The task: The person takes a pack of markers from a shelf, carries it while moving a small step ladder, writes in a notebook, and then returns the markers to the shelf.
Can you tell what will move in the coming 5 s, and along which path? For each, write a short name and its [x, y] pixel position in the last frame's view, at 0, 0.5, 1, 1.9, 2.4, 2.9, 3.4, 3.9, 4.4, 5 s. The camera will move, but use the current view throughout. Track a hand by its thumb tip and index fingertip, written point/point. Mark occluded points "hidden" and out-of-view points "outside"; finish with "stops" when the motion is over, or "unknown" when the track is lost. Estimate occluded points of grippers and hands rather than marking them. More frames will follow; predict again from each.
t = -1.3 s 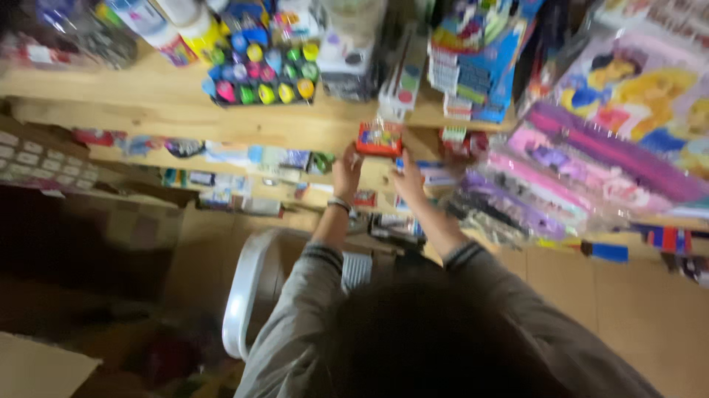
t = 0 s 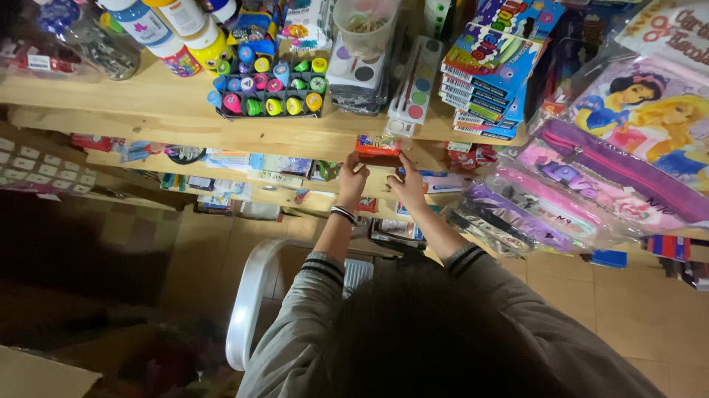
small red-orange marker pack: [378, 149] [377, 150] [378, 154] hidden hidden hidden hidden hidden hidden [374, 174]
small gray metal step ladder: [352, 275] [352, 275] [352, 275] [352, 275] [352, 275] [352, 275] [352, 275] [352, 275] [352, 275] [321, 344]
left hand: [369, 170]/[364, 151] [370, 162]/[363, 140] [368, 158]/[365, 147] [363, 152]/[366, 147] [374, 144]/[375, 130] [386, 136]/[387, 129] [379, 128]/[368, 130] [383, 124]/[362, 124] [355, 212]/[359, 199] outside
right hand: [389, 177]/[400, 151] [387, 171]/[398, 146] [388, 165]/[398, 142] [418, 169]/[419, 173] [413, 150]/[410, 145] [406, 131]/[411, 135] [415, 124]/[422, 116] [428, 119]/[440, 107] [356, 206]/[350, 203] [278, 304]/[271, 298]

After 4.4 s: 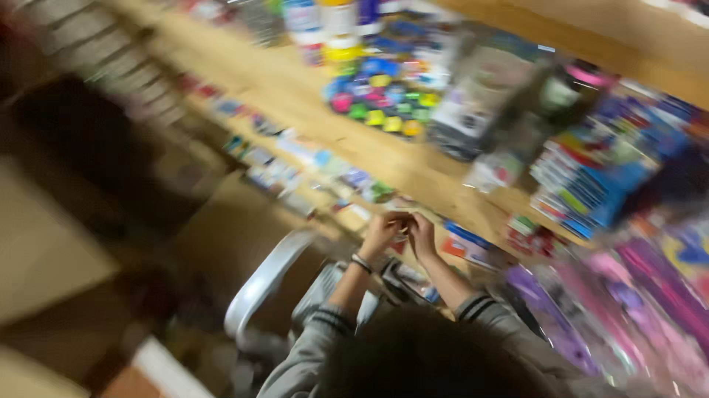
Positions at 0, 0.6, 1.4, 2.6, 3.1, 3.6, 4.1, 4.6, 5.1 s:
small gray metal step ladder: [319, 293] [309, 340] [301, 327] [174, 220] [163, 211] [164, 213] [154, 205] [162, 199] [158, 195]
left hand: [402, 224]/[411, 215] [239, 358]/[194, 371] [211, 320]/[209, 322] [72, 203]/[68, 203] [63, 193]/[59, 192] [68, 197]/[64, 197] [60, 185]/[64, 191] [64, 177]/[64, 180] [67, 181]/[65, 182]
right hand: [405, 221]/[401, 216] [305, 268]/[302, 261] [281, 245]/[283, 244] [147, 148]/[154, 148] [134, 138]/[140, 139] [139, 142]/[145, 144] [141, 135]/[141, 134] [139, 128]/[143, 128] [139, 130]/[139, 127]

